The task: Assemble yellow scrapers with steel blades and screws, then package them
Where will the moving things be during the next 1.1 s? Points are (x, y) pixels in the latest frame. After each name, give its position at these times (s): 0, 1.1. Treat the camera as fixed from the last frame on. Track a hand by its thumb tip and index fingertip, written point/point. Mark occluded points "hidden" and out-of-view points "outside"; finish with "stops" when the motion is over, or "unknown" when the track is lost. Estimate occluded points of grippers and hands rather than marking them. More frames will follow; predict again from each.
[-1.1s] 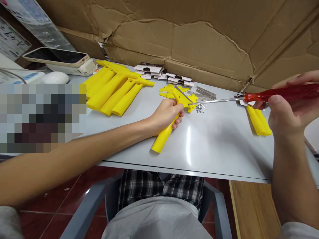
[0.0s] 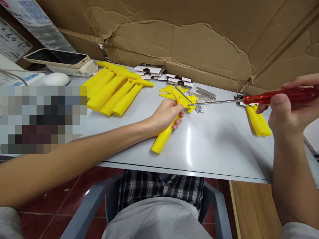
right hand: (273, 100)/(281, 88) (278, 97)/(283, 78)

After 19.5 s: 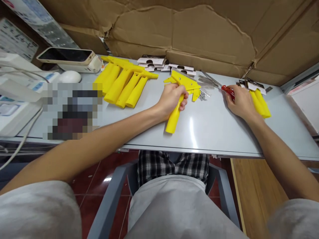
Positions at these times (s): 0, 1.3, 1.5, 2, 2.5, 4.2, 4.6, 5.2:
yellow scraper: (179, 102) (178, 101) (178, 100) (177, 100) (179, 99) (204, 83) (212, 77) (235, 68)
red-handled screwdriver: (223, 88) (213, 94) stops
black and white card sleeve: hidden hidden hidden hidden hidden (161, 40) (187, 83) (192, 97)
left hand: (188, 93)/(183, 91) (186, 92)/(182, 92) (187, 91)/(182, 92) (185, 92)/(182, 90) (185, 88)/(184, 91) (162, 50)/(155, 40) (183, 86)/(180, 79) (184, 97)/(184, 90)
right hand: (227, 94)/(226, 88) (201, 219)/(216, 206) (190, 140)/(189, 138) (209, 93)/(204, 91) (208, 92)/(203, 91) (203, 87)/(199, 90) (208, 80)/(205, 86) (226, 69)/(223, 77)

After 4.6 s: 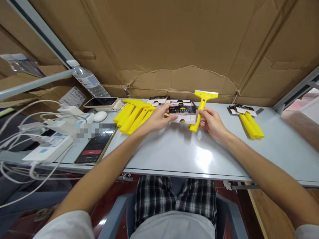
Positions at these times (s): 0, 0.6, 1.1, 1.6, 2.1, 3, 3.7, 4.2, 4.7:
yellow scraper: (201, 108) (217, 100) (203, 107) (200, 112) (202, 110) (192, 117) (190, 119) (185, 120) (191, 120)
black and white card sleeve: (182, 113) (187, 124) (192, 124) (189, 122) (188, 117) (192, 116) (195, 109) (189, 113) (200, 103)
left hand: (178, 116)/(177, 111) (181, 124)/(181, 119) (186, 120)/(184, 116) (190, 130)/(185, 113) (190, 126)/(182, 110) (190, 134)/(191, 127) (191, 128)/(190, 125) (191, 127)/(187, 121) (193, 134)/(191, 126)
right hand: (197, 111)/(198, 113) (208, 102)/(211, 106) (195, 113)/(198, 114) (190, 118)/(193, 116) (187, 126)/(194, 114) (192, 119)/(199, 111) (198, 114)/(205, 106) (192, 119)/(199, 111) (204, 107)/(213, 109)

